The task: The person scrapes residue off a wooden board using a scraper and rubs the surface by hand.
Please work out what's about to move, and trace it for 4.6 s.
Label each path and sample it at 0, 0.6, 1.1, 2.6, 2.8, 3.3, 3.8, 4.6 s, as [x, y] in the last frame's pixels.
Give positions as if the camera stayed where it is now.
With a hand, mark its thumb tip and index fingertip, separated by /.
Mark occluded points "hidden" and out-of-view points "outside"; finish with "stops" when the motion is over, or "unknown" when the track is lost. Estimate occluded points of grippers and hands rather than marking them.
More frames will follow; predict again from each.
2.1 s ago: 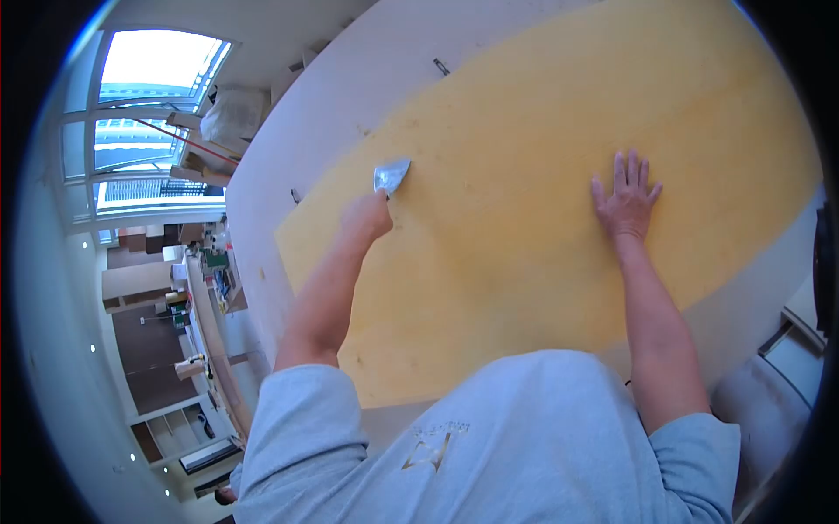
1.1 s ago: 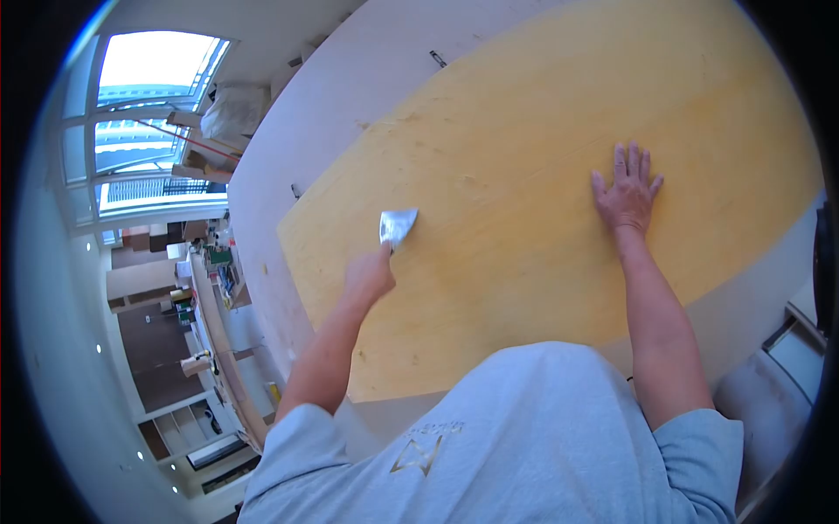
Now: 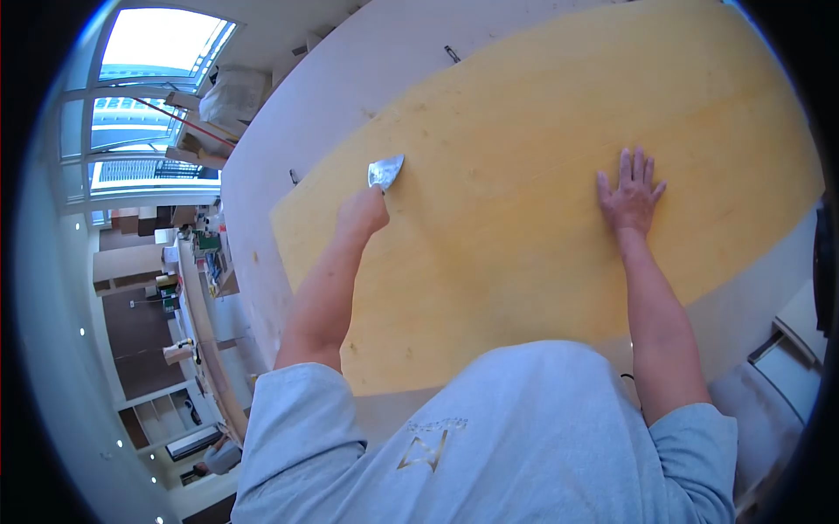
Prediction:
metal scraper: [384, 174] [409, 214] [405, 138] [439, 112] [437, 86] [443, 89] [453, 102] [444, 88]
left hand: [374, 213]/[375, 201] [396, 256]/[398, 236] [392, 176]/[393, 165] [420, 138]/[419, 135] [426, 110]/[424, 106] [429, 114]/[430, 108] [436, 134]/[436, 126] [429, 120]/[431, 109]

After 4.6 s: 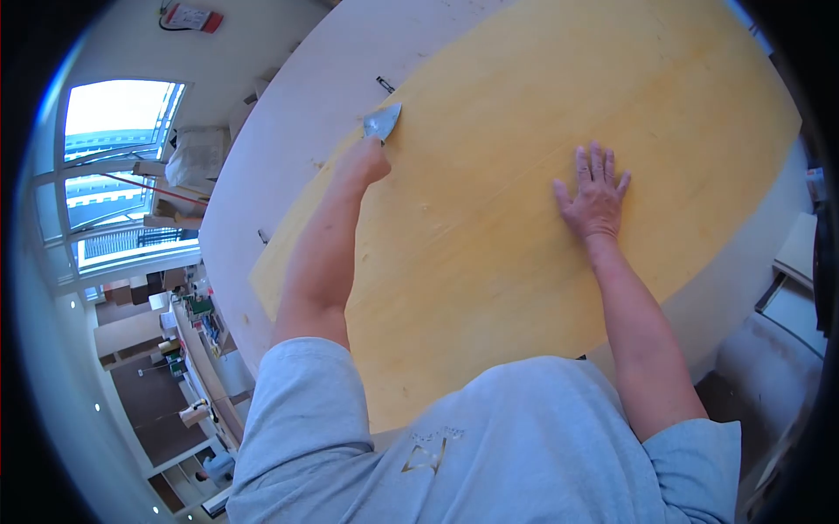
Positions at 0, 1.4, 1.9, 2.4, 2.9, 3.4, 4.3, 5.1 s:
metal scraper: [381, 124] [377, 149] [380, 149] [384, 138] [396, 110] [401, 108] [352, 194] [339, 169]
left hand: [374, 163]/[374, 149] [372, 186]/[371, 181] [378, 184]/[376, 180] [372, 172]/[373, 160] [387, 152]/[387, 140] [396, 147]/[395, 135] [351, 232]/[348, 218] [339, 204]/[338, 195]

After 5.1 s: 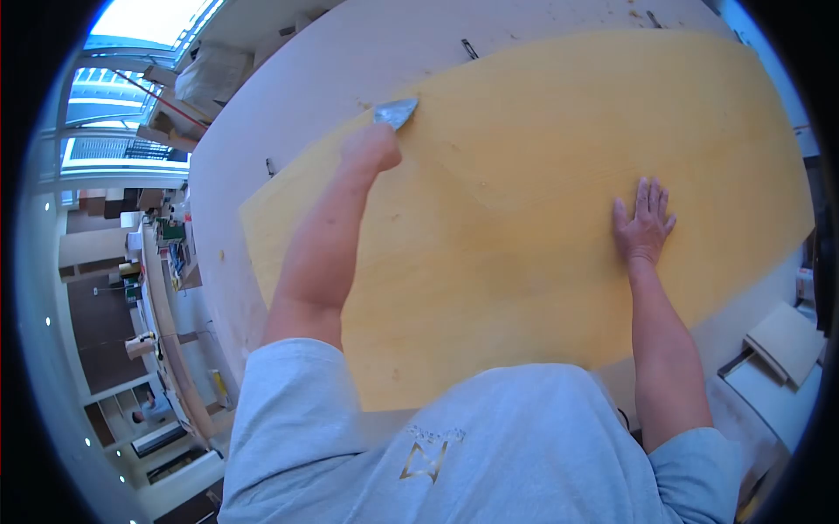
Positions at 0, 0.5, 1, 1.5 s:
metal scraper: [393, 115] [395, 118] [384, 134] [381, 143]
left hand: [382, 151]/[381, 143] [390, 157]/[387, 152] [370, 168]/[369, 163] [367, 175]/[364, 169]

